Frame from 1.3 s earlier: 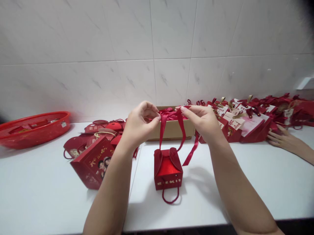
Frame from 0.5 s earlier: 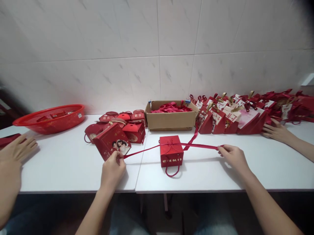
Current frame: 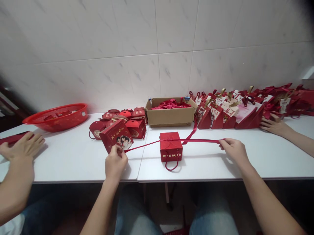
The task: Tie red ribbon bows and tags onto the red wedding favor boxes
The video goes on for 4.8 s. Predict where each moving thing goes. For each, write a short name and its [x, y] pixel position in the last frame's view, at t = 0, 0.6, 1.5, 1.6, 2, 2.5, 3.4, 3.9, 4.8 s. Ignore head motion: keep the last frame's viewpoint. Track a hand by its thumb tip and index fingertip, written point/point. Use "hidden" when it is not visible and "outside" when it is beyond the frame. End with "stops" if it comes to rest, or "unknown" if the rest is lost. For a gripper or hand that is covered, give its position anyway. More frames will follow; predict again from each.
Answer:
red favor box with cord handle: [171, 147] [173, 148] [177, 161] [177, 161] [177, 159] [180, 161] [178, 163] [178, 164] [178, 158]
long red satin ribbon: [170, 140] [173, 140] [177, 145] [178, 145] [177, 145] [178, 146] [176, 145] [174, 145] [175, 141]
left hand: [122, 153]/[123, 151] [165, 135]/[160, 144] [180, 137]/[177, 139] [182, 137]/[179, 141] [170, 141]/[165, 145] [166, 145]/[163, 148] [171, 143]/[172, 143] [175, 144]/[173, 142] [175, 141]/[172, 138]
right hand: [220, 140]/[220, 147] [177, 135]/[180, 143] [180, 144]/[174, 141] [179, 143]/[176, 138] [180, 142]/[177, 143] [180, 143]/[177, 147] [177, 142]/[178, 141] [178, 145]/[174, 145] [176, 142]/[176, 146]

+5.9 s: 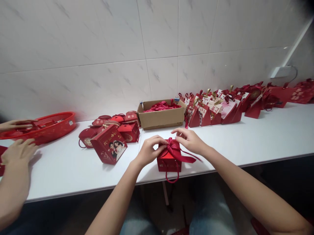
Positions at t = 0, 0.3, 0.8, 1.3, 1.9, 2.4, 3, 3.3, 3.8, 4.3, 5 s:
red favor box with cord handle: [169, 159] [169, 159] [170, 159] [169, 157] [169, 157] [169, 156] [170, 159] [171, 161] [171, 160] [172, 159] [193, 151]
long red satin ribbon: [171, 146] [170, 146] [168, 145] [166, 149] [167, 151] [167, 151] [170, 150] [173, 148] [175, 148] [176, 147] [192, 143]
left hand: [166, 145]/[170, 146] [165, 145]/[169, 144] [163, 147]/[165, 147] [164, 143]/[162, 144] [167, 143]/[166, 146] [169, 140]/[164, 141] [175, 144]/[173, 147] [176, 146]/[161, 148] [177, 148]/[160, 147] [177, 146]/[162, 147] [161, 146]/[158, 142]
right hand: [176, 139]/[171, 136] [171, 141]/[167, 138] [175, 145]/[165, 144] [177, 146]/[167, 151] [180, 146]/[167, 151] [182, 147]/[167, 152] [178, 145]/[172, 150] [175, 138]/[178, 137] [175, 136]/[183, 136] [177, 137]/[184, 134] [194, 162]/[204, 137]

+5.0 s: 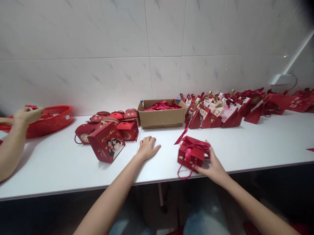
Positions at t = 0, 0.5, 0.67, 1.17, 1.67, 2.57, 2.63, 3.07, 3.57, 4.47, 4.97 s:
red favor box with cord handle: [193, 154] [241, 129] [243, 131] stops
long red satin ribbon: [193, 146] [241, 122] stops
red favor box with couple picture: [107, 142] [107, 142] [107, 142] [107, 142] [107, 143] [160, 137] [160, 136] [160, 137] [158, 135] [155, 134] [153, 134]
red satin ribbon strip: [182, 135] [182, 135] [182, 135] [172, 139] [172, 130] stops
left hand: [160, 146]/[157, 142] [160, 145]/[157, 141] [160, 146]/[157, 141] [158, 145]/[156, 140] [106, 135]/[90, 133] [157, 128]/[154, 127] [157, 129]/[154, 129] [157, 130]/[155, 131] [154, 129]/[151, 131] [150, 125]/[149, 125] [149, 125]/[149, 124]
right hand: [194, 165]/[205, 140] [230, 132]/[262, 127] [214, 133]/[226, 123] [173, 137]/[172, 138] [173, 131]/[173, 130] [167, 128]/[167, 124] [167, 128]/[167, 128] [167, 128]/[167, 128] [169, 116]/[167, 108] [171, 121]/[173, 126] [158, 117]/[159, 105]

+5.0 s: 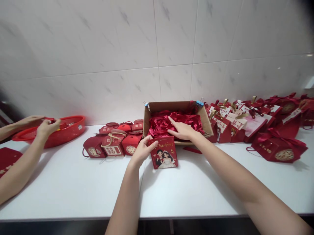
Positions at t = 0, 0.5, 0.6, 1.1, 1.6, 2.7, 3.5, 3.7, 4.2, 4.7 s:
small red ribbon bow: hidden hidden hidden hidden hidden hidden hidden hidden [177, 120] [184, 111]
left hand: [160, 141]/[159, 139] [159, 142]/[157, 142] [160, 143]/[156, 142] [159, 143]/[157, 143] [159, 142]/[158, 142] [159, 143]/[155, 145] [158, 144]/[155, 145] [158, 144]/[156, 144] [158, 144]/[156, 145] [160, 143]/[159, 142]
right hand: [169, 130]/[169, 116] [168, 132]/[174, 133] [171, 135]/[169, 125] [168, 125]/[173, 126] [168, 127]/[171, 129] [180, 118]/[179, 117] [183, 108]/[187, 108] [176, 116]/[177, 114] [177, 118]/[177, 117] [188, 103]/[191, 102]

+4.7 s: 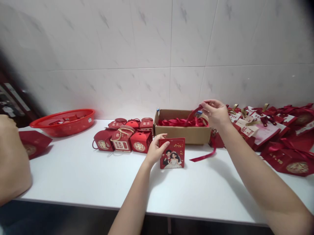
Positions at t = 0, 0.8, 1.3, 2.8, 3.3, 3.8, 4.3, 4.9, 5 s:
red favor box with couple picture: [172, 153] [182, 149] [185, 151] [184, 150] [183, 151] [182, 154] [185, 154] [187, 155] [187, 154]
small red ribbon bow: [195, 112] [183, 147] [183, 154] [183, 155] [189, 151] [185, 152] [185, 152] stops
left hand: [170, 142]/[168, 141] [179, 140]/[174, 142] [183, 146]/[181, 145] [182, 149]/[183, 150] [183, 146]/[172, 131] [180, 143]/[179, 142] [184, 146]/[182, 146] [186, 149]/[185, 148] [188, 151]/[184, 145]
right hand: [201, 105]/[204, 104] [189, 146]/[186, 142] [189, 150]/[191, 148] [187, 152]/[188, 150] [194, 147]/[197, 146] [188, 149]/[189, 150] [189, 148]/[187, 149] [189, 148]/[193, 140] [189, 146]/[194, 142]

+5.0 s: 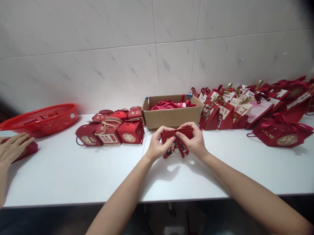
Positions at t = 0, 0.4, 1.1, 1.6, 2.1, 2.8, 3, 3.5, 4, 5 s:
red favor box with couple picture: [177, 141] [183, 134] [185, 132] [176, 137] [180, 138] [180, 138] [180, 138] [181, 138] [181, 137] [176, 139]
small red ribbon bow: [177, 140] [184, 132] [180, 123] [168, 135] [172, 138] [170, 137] [170, 137] [171, 136] [171, 134] [172, 139]
left hand: [177, 138]/[173, 132] [183, 144]/[171, 132] [167, 129]/[166, 130] [164, 129]/[165, 127] [172, 136]/[176, 133] [172, 135]/[174, 132] [174, 136]/[174, 133] [174, 134]/[174, 133] [175, 132]/[175, 130] [173, 138]/[173, 137]
right hand: [178, 133]/[183, 127] [188, 122]/[195, 124] [190, 120]/[197, 121] [176, 141]/[180, 140] [178, 138]/[183, 137] [178, 137]/[183, 136] [178, 138]/[182, 137] [177, 138]/[182, 136] [177, 138]/[181, 137] [177, 138]/[176, 135]

